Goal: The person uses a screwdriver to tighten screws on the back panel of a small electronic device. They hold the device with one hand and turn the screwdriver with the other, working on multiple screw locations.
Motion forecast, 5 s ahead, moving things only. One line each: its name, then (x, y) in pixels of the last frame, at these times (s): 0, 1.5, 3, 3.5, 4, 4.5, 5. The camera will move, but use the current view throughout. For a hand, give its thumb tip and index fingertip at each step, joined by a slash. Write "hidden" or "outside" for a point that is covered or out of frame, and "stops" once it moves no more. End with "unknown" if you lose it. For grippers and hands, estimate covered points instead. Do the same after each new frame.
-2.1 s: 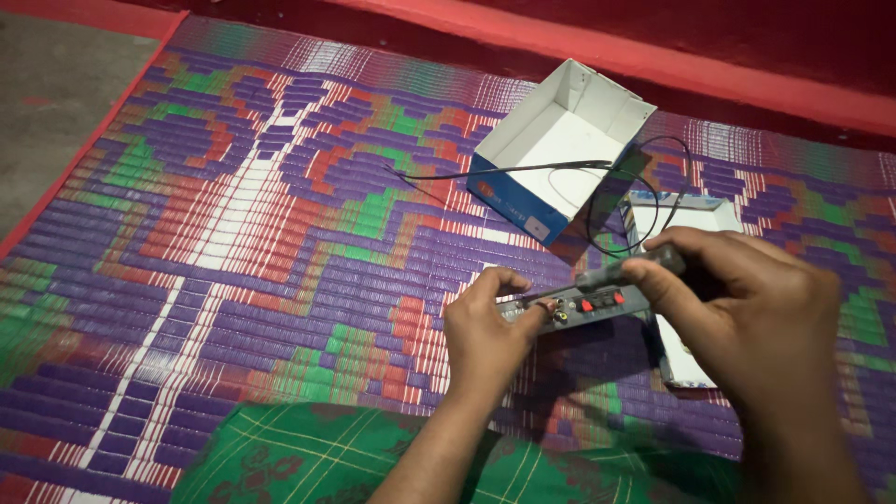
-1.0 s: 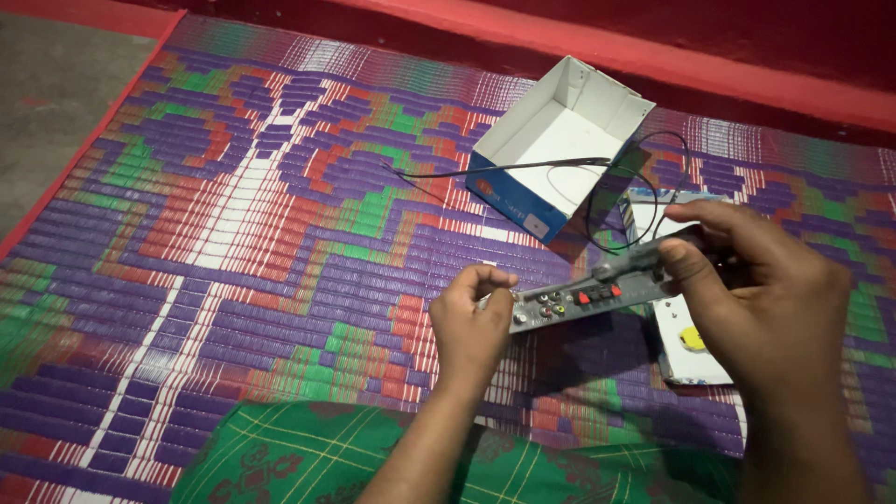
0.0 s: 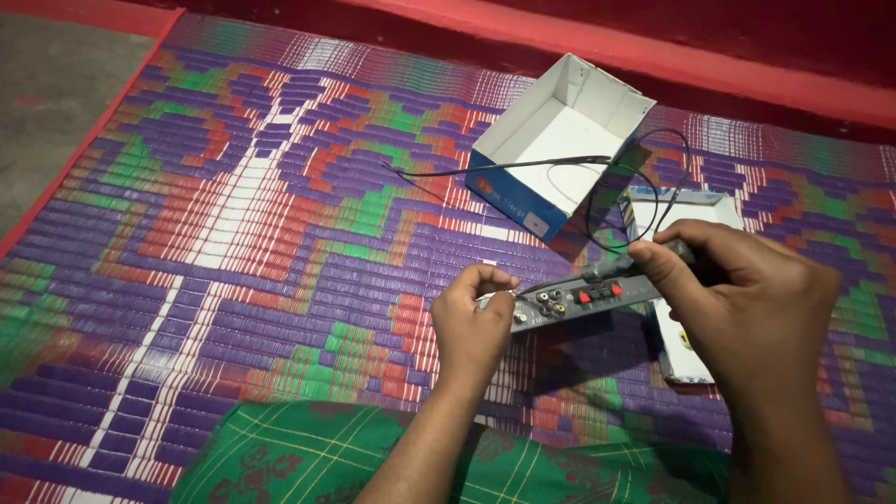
dark grey set-top box with attached cord: (585, 300) (568, 298) (566, 298) (568, 298) (569, 297) (566, 292) (566, 286)
grey-handled screwdriver: (608, 267) (587, 267) (599, 276) (601, 272) (606, 270) (605, 275) (608, 284)
left hand: (499, 290)/(504, 279) (547, 307)/(532, 276) (548, 318)/(507, 289) (550, 320)/(505, 286) (551, 317)/(507, 286) (548, 311)/(507, 283) (546, 308)/(507, 285)
right hand: (641, 246)/(660, 234) (588, 271)/(614, 230) (622, 259)/(646, 249) (626, 252)/(650, 237) (625, 251)/(663, 239) (624, 259)/(646, 254) (636, 266)/(640, 273)

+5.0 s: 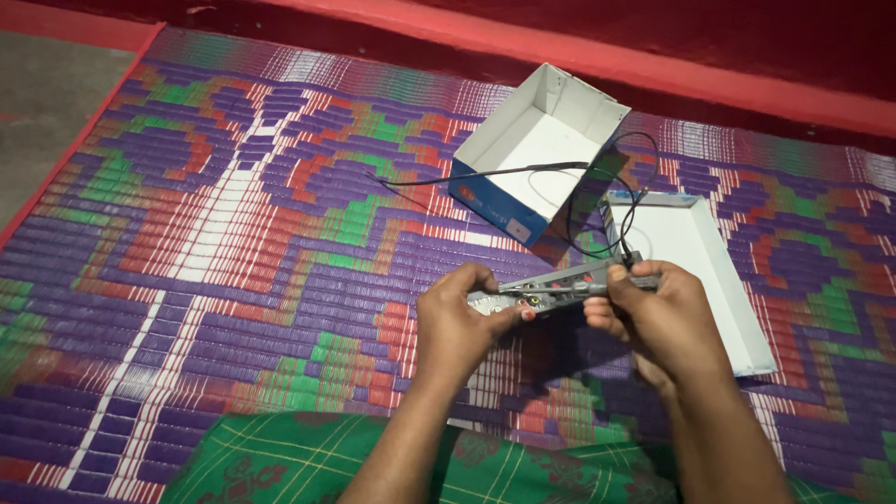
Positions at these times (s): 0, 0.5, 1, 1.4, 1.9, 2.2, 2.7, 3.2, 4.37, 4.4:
grey-handled screwdriver: (591, 287) (593, 266) (580, 279) (575, 280) (575, 282) (571, 280) (561, 291) (562, 297) (566, 360) (565, 360)
left hand: (530, 312)/(491, 290) (534, 320)/(483, 284) (534, 328)/(484, 287) (535, 330)/(485, 290) (536, 330)/(492, 286) (540, 308)/(518, 287) (522, 301)/(516, 291) (514, 346)/(493, 280) (468, 295)/(464, 286) (467, 294)/(463, 286)
right hand: (617, 268)/(621, 275) (626, 255)/(644, 240) (611, 282)/(620, 268) (629, 296)/(617, 282) (632, 298)/(617, 279) (619, 293)/(605, 271) (583, 320)/(579, 286) (640, 341)/(570, 295) (588, 396)/(569, 369) (589, 400)/(567, 368)

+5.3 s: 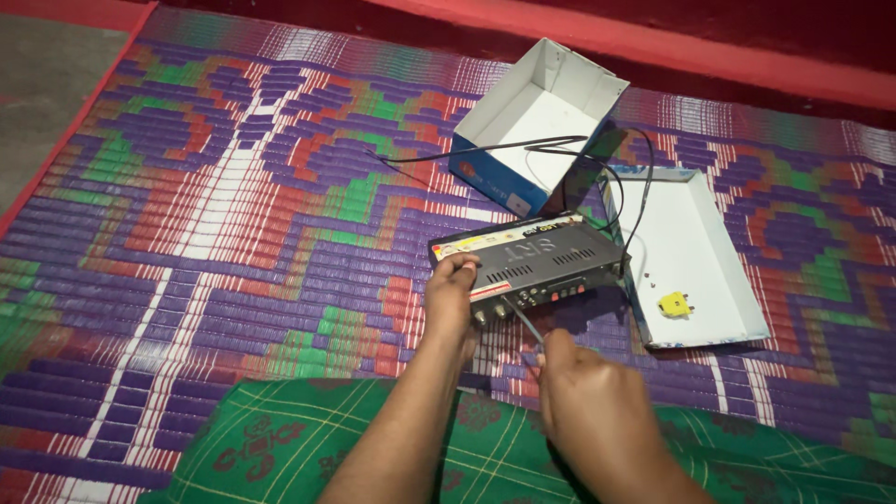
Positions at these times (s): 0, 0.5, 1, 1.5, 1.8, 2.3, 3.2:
grey-handled screwdriver: (540, 344) (548, 342) (537, 352) (544, 349) (559, 340) (554, 349) (536, 336)
left hand: (473, 262)/(478, 256) (473, 262)/(479, 255) (475, 262)/(480, 251) (471, 262)/(476, 249) stops
right hand: (547, 367)/(559, 367) (554, 348)/(554, 352) (546, 357)/(550, 361) (537, 365)/(545, 353) (574, 334)/(548, 331) (546, 357)/(551, 333) (539, 345)/(538, 342)

